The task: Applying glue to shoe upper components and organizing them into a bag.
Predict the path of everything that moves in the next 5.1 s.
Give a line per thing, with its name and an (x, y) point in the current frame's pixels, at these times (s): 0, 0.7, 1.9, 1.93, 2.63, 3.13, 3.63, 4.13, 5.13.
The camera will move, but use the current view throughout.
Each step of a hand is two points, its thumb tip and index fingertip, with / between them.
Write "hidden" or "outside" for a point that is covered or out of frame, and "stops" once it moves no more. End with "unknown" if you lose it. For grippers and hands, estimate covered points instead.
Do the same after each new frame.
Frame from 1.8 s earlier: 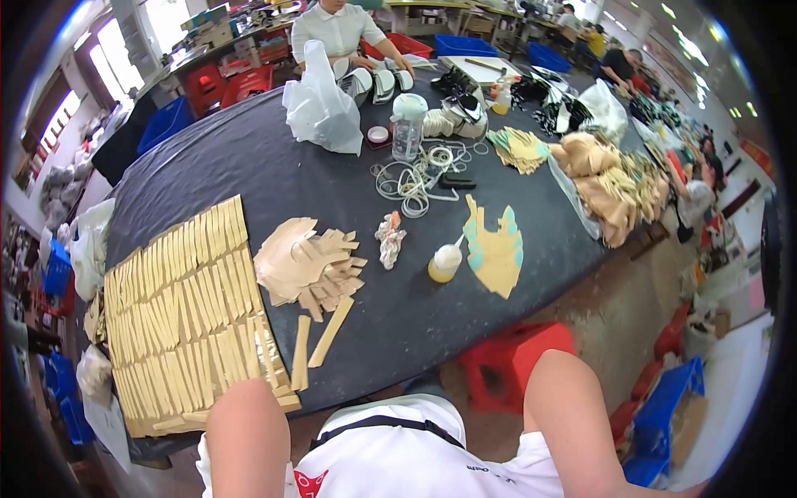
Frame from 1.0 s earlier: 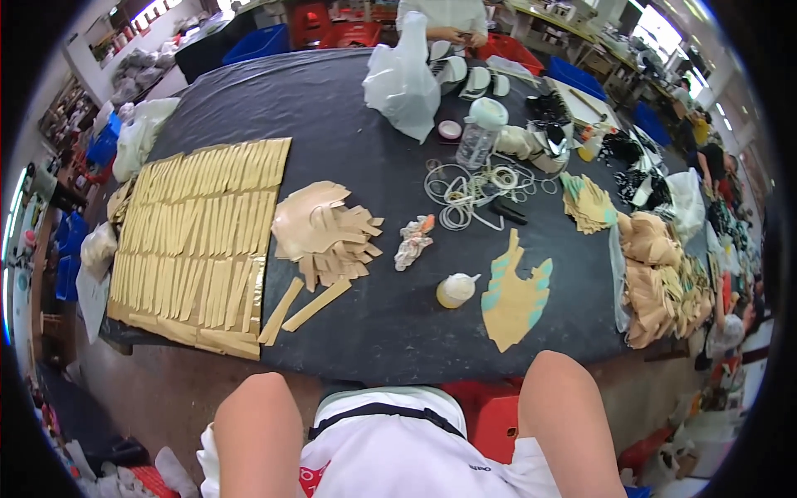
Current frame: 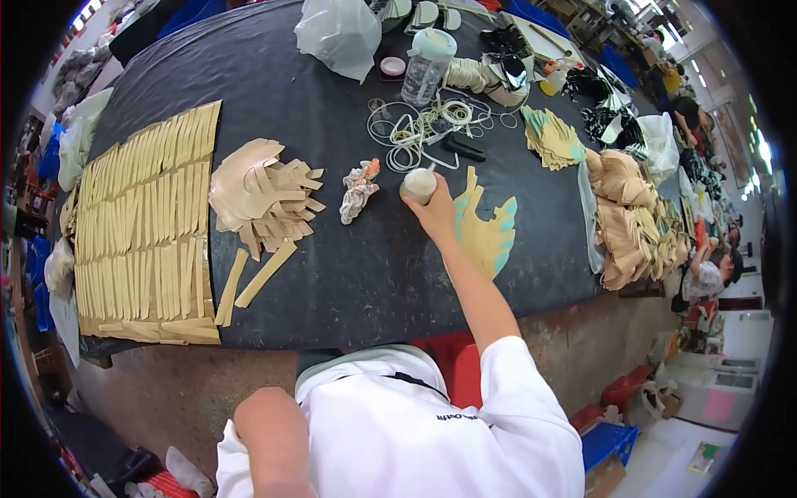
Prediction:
tan shoe upper with teal marks: (483, 239) (476, 246) (428, 297) (426, 297) (424, 305) (402, 284) (395, 305) (360, 315) (360, 315)
narrow tan strap: (232, 286) (232, 286) (232, 286) (232, 286) (232, 286) (232, 286) (232, 286) (232, 286) (239, 267)
right hand: (406, 198)/(430, 175) (456, 285)/(461, 277) (415, 308)/(414, 302) (411, 310)/(410, 304) (391, 298)/(394, 295) (399, 304)/(399, 285) (422, 296)/(420, 286) (394, 337)/(394, 340) (308, 319)/(308, 310)

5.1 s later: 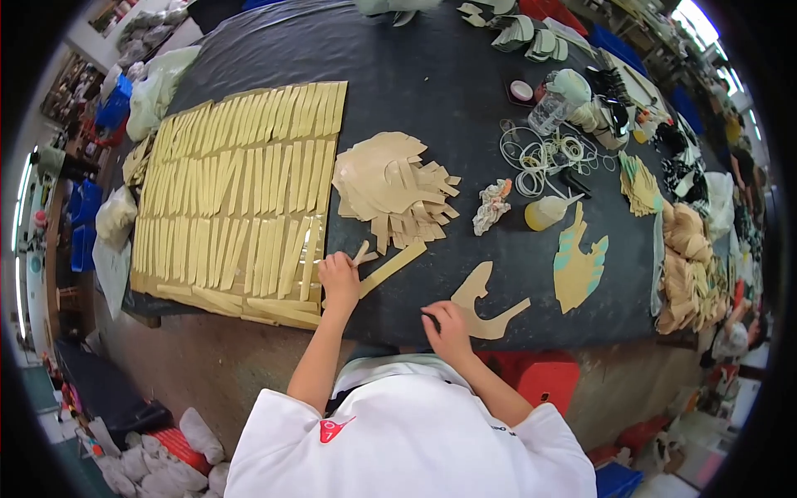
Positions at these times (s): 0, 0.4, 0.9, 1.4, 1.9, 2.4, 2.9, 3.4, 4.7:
narrow tan strap: (359, 255) (349, 256) (368, 268) (488, 355) (514, 331) (492, 312) (490, 312) (493, 324) (501, 317)
narrow tan strap: hidden hidden hidden (358, 246) (348, 268) (348, 268) (348, 268) (348, 268) (357, 252)
left hand: (353, 267)/(344, 258) (353, 266)/(355, 267) (359, 258)/(374, 268) (350, 244)/(346, 235) (454, 305)/(470, 286) (454, 310)/(473, 292) (454, 310)/(472, 293) (474, 321)/(483, 291) (352, 258)/(346, 256)
right hand: (426, 318)/(428, 310) (362, 261)/(362, 259) (378, 272)/(380, 274) (543, 347)/(540, 345) (508, 337)/(529, 318) (488, 296)/(485, 298) (486, 296)/(482, 301) (485, 294)/(483, 300) (366, 276)/(368, 274)

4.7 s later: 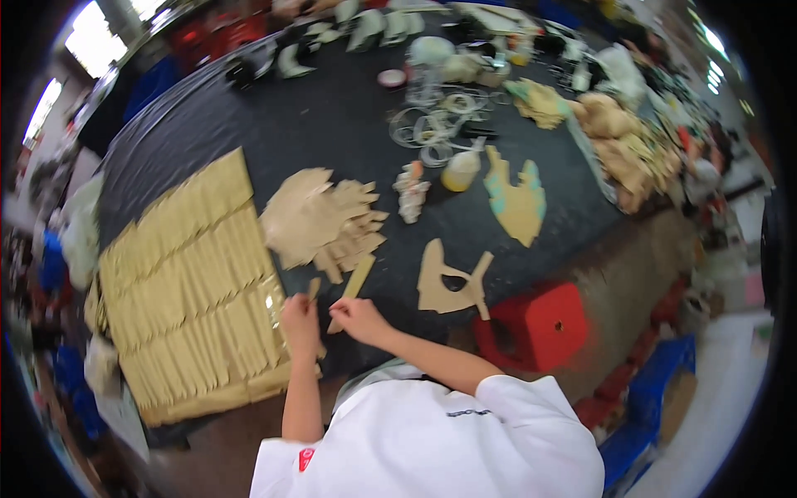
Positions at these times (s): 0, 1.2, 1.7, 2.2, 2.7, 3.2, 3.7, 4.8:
tan shoe upper with teal marks: (517, 207) (517, 207) (509, 198) (547, 247) (525, 276) (529, 275) (525, 277) (529, 260)
narrow tan strap: (314, 294) (537, 216) (559, 229) (580, 243) (554, 245) (530, 248) (528, 250) (529, 242)
left hand: (314, 301)/(308, 303) (379, 252)/(376, 257) (446, 253)/(439, 250) (532, 231)/(534, 227) (500, 269)/(490, 270) (505, 281)/(509, 259) (505, 285)/(508, 260) (510, 265)/(500, 239)
right hand: (334, 311)/(335, 308) (518, 225)/(521, 227) (501, 216)/(506, 213) (566, 238)/(563, 229) (554, 254)/(547, 250) (517, 251)/(518, 256) (515, 252)/(516, 257) (557, 251)/(558, 252)

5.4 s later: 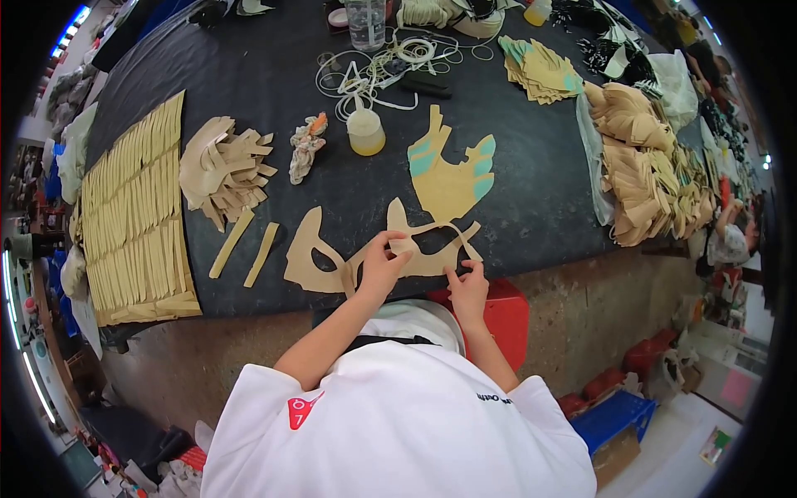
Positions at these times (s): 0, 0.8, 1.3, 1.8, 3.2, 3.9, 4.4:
tan shoe upper with teal marks: (427, 261) (401, 271) (398, 272) (360, 282) (326, 271) stops
narrow tan strap: (446, 228) (433, 249) (430, 250) (396, 253) (365, 248) stops
left hand: (411, 255)/(406, 238) (373, 254)/(382, 227) (369, 254)/(375, 228) (326, 262)/(332, 233) (298, 245)/(297, 220) (302, 248)/(292, 233) (303, 250)/(293, 242)
right hand: (449, 269)/(462, 265) (429, 278)/(434, 273) (425, 269)/(425, 273) (393, 279)/(393, 272) (430, 213)/(440, 201) (427, 211)/(434, 203) (376, 286)/(381, 275)

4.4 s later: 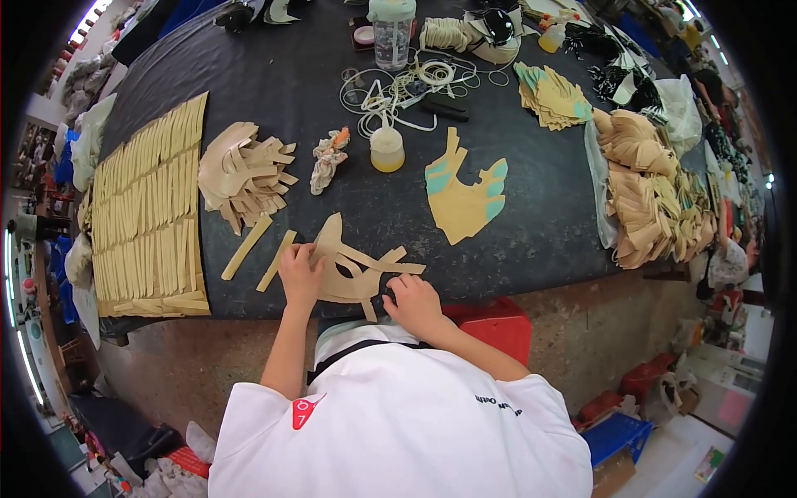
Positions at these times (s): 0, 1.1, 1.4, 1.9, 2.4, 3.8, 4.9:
tan shoe upper with teal marks: (347, 293) (347, 293) (347, 293) (347, 293) (347, 293) (347, 293) (325, 249)
tan shoe upper with teal marks: (341, 284) (453, 313) (444, 296) (442, 302) (438, 295) (547, 249) (556, 250)
narrow tan strap: (367, 308) (367, 308) (367, 308) (367, 308) (367, 308) (367, 308) (321, 220)
narrow tan strap: (379, 264) (458, 281) (450, 259) (445, 251) (438, 252) (543, 208) (547, 208)
left hand: (318, 258)/(309, 249) (424, 260)/(445, 265) (419, 265)/(419, 253) (410, 270)/(409, 263) (413, 263)/(408, 247) (365, 274)/(375, 275) (308, 260)/(311, 244)
right hand: (388, 297)/(393, 287) (476, 295)/(466, 288) (470, 289)/(465, 287) (465, 286)/(461, 281) (467, 276)/(461, 267) (554, 259)/(558, 256) (354, 262)/(349, 233)

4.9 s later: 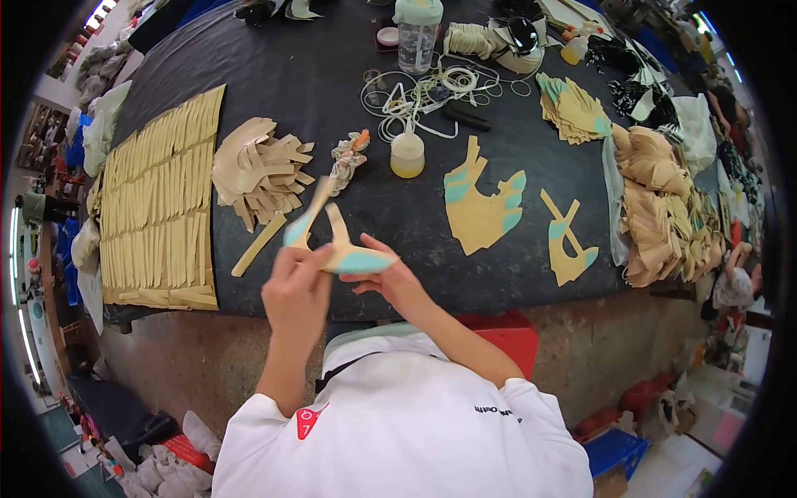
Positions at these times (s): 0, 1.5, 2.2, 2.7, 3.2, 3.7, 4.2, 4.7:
tan shoe upper with teal marks: (344, 259) (399, 287) stops
tan shoe upper with teal marks: (481, 217) (481, 217) (503, 268) (513, 290) (473, 309) stops
narrow tan strap: (336, 224) (360, 253) stops
narrow tan strap: (294, 264) (294, 264) (294, 264) (294, 264) (284, 261) (397, 308) (496, 285) (482, 283)
left hand: (323, 266)/(327, 250) (327, 247)/(320, 220) (465, 246)/(484, 249) (497, 275)/(502, 265) (311, 250)/(293, 240) (398, 305)/(405, 309) (442, 320)/(456, 301) (436, 318)/(456, 293)
right hand: (370, 269)/(364, 238) (453, 248)/(467, 239) (506, 274)/(508, 259) (538, 284)/(532, 273) (491, 317)/(488, 318) (392, 272)/(368, 274) (489, 278)/(487, 273) (471, 279)/(470, 280)

